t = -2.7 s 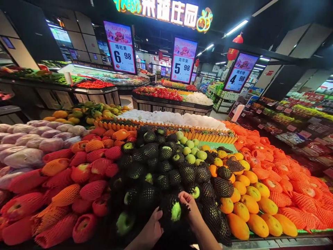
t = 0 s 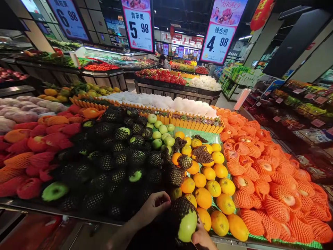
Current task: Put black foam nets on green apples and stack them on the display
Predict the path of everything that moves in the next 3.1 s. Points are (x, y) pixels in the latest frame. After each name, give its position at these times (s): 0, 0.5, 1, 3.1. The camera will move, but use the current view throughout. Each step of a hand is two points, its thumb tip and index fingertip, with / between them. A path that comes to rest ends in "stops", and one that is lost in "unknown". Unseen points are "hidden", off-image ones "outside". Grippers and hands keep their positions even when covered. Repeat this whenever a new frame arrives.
green apple: (186, 224) (198, 198) (208, 179) (165, 139)
black foam net: (180, 217) (193, 193) (203, 175) (166, 138)
green apple: (169, 141) (168, 137) (155, 132) hidden
black foam net: (178, 145) (178, 145) (178, 145) (190, 231)
left hand: (172, 202)/(169, 204) (171, 147)/(172, 136) (159, 136)/(152, 125) unknown

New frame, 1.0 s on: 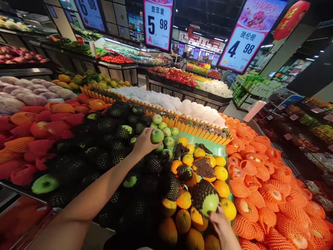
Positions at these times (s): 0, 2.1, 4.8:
green apple: (208, 201) (167, 143) (167, 143)
black foam net: (203, 195) (168, 143) (168, 143)
green apple: (157, 136) hidden (86, 215)
black foam net: (180, 151) outside (128, 234)
right hand: (208, 209)/(206, 203) outside (127, 219)/(124, 212)

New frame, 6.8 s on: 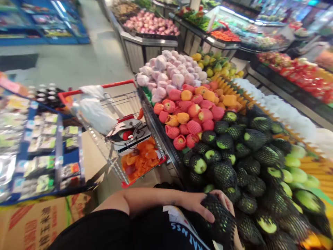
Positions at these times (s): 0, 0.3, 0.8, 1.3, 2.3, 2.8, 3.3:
green apple: (307, 201) (307, 201) (307, 201) (307, 201) (323, 189) (310, 170) (308, 170)
black foam net: (309, 202) (309, 202) (309, 202) (309, 202) (321, 187) (309, 170) (311, 172)
green apple: (216, 215) (228, 211) outside outside (248, 175) hidden hidden
black foam net: (217, 219) (229, 214) outside outside (248, 175) hidden hidden
left hand: (215, 228)/(221, 218) (235, 232)/(236, 216) outside/(248, 247) outside (243, 181)/(254, 159) unknown
right hand: (220, 194)/(211, 194) (247, 240)/(238, 209) outside/(244, 241) outside (315, 193)/outside (305, 175)/(325, 169) (277, 205)/(284, 201)

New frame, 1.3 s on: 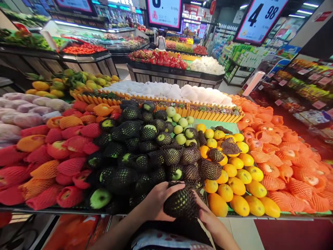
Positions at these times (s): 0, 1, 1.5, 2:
green apple: (190, 133) (192, 119) (185, 114) (185, 114)
black foam net: (191, 133) (191, 119) (185, 114) (186, 114)
green apple: (181, 203) (132, 162) hidden hidden
black foam net: (181, 204) (131, 163) hidden hidden
left hand: (175, 217)/(183, 186) (140, 166)/(121, 149) unknown
right hand: (198, 215)/(182, 190) (190, 125)/(192, 114) (183, 119)/(187, 108) (187, 149)/(190, 141)

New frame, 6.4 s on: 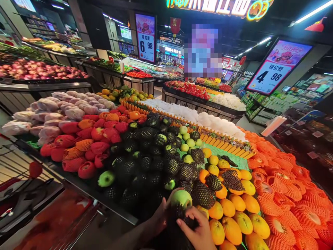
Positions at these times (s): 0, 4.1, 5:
left hand: (166, 197)/(184, 191) (185, 170)/(182, 170) (188, 162)/(196, 151)

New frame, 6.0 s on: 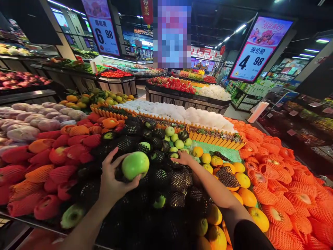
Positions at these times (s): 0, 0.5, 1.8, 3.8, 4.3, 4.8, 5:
green apple: (174, 167) (175, 189) (172, 195) (176, 206) (185, 208) (168, 205) (161, 158)
black foam net: (227, 176) (228, 176) outside (176, 207) (181, 212) (168, 208) (162, 158)
right hand: (171, 158)/(178, 153) (234, 166)/(234, 171) (190, 237)/(185, 226) unknown

